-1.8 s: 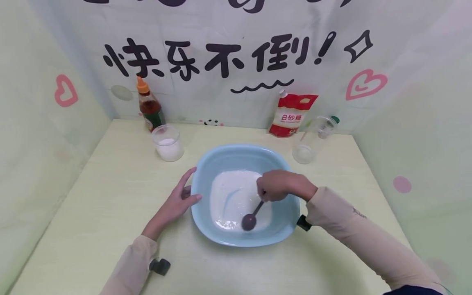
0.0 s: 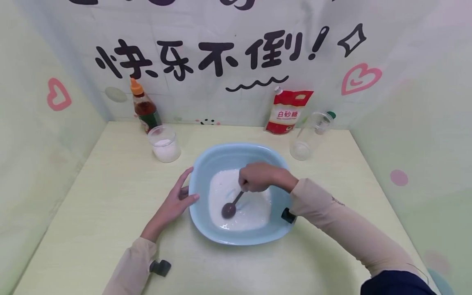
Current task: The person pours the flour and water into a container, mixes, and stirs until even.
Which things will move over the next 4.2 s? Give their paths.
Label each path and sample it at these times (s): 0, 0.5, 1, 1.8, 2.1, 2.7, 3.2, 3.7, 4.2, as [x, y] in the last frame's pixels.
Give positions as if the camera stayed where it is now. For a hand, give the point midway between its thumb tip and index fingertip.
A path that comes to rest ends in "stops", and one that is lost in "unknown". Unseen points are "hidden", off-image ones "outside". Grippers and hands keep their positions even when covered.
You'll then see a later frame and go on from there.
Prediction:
dark brown spoon: [233, 205] [260, 201] [225, 185] [249, 167] [228, 200] [269, 182] [227, 196] [264, 180] [220, 186]
right hand: [246, 192] [270, 184] [241, 178] [260, 162] [245, 187] [275, 167] [241, 185] [274, 169] [234, 177]

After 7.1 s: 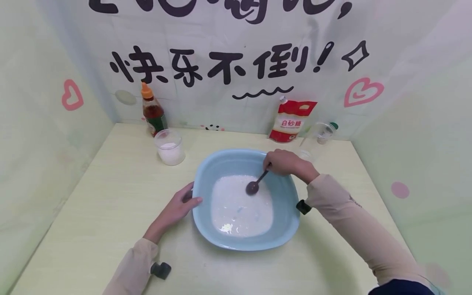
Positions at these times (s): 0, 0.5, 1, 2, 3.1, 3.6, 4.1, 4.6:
dark brown spoon: [257, 183] [245, 215] [249, 176] [265, 176] [262, 175] [232, 213] [264, 184] [226, 201]
right hand: [266, 172] [258, 201] [263, 174] [275, 175] [270, 174] [246, 205] [276, 182] [240, 194]

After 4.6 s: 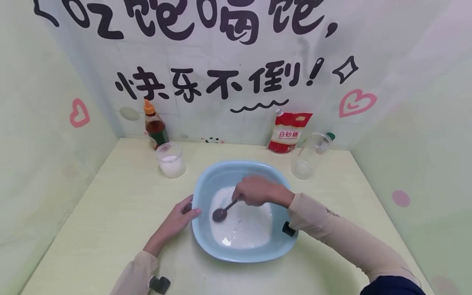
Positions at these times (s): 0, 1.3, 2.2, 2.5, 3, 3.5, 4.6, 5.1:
dark brown spoon: [225, 210] [255, 225] [239, 232] [263, 205] [228, 212] [265, 195] [253, 184] [244, 231]
right hand: [238, 203] [266, 211] [253, 217] [272, 196] [244, 205] [275, 189] [265, 181] [259, 218]

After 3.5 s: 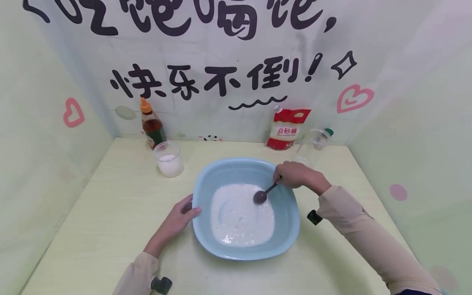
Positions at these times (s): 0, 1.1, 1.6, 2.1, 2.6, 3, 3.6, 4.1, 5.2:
dark brown spoon: [265, 193] [253, 181] [245, 229] [249, 183] [241, 232] [263, 192] [228, 223] [264, 188] [266, 192]
right hand: [275, 186] [265, 179] [259, 215] [263, 182] [257, 218] [274, 186] [243, 209] [272, 180] [265, 178]

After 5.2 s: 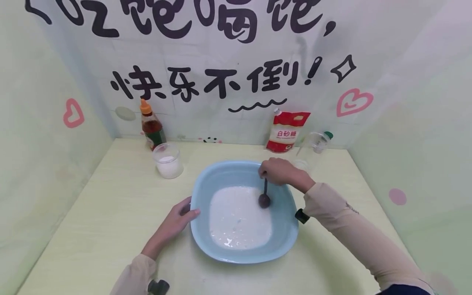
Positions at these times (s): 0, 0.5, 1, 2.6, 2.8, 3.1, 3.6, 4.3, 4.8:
dark brown spoon: [265, 194] [239, 202] [249, 230] [223, 210] [236, 232] [268, 199] [223, 194] [261, 187] [234, 233]
right hand: [264, 180] [234, 191] [259, 216] [241, 204] [254, 218] [280, 194] [238, 194] [272, 186] [250, 219]

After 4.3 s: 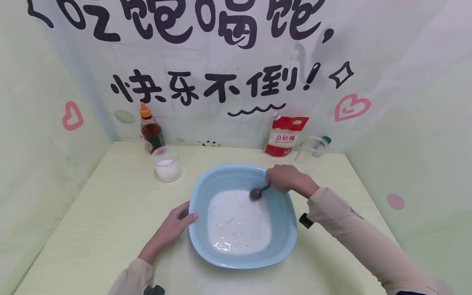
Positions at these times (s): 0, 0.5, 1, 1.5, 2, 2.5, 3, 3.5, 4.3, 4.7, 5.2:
dark brown spoon: [260, 191] [233, 237] [249, 190] [230, 236] [256, 194] [243, 236] [246, 196] [245, 232] [229, 220] [261, 228] [230, 202]
right hand: [271, 189] [249, 223] [263, 187] [247, 223] [269, 189] [256, 223] [258, 192] [258, 221] [242, 212] [270, 212] [243, 199]

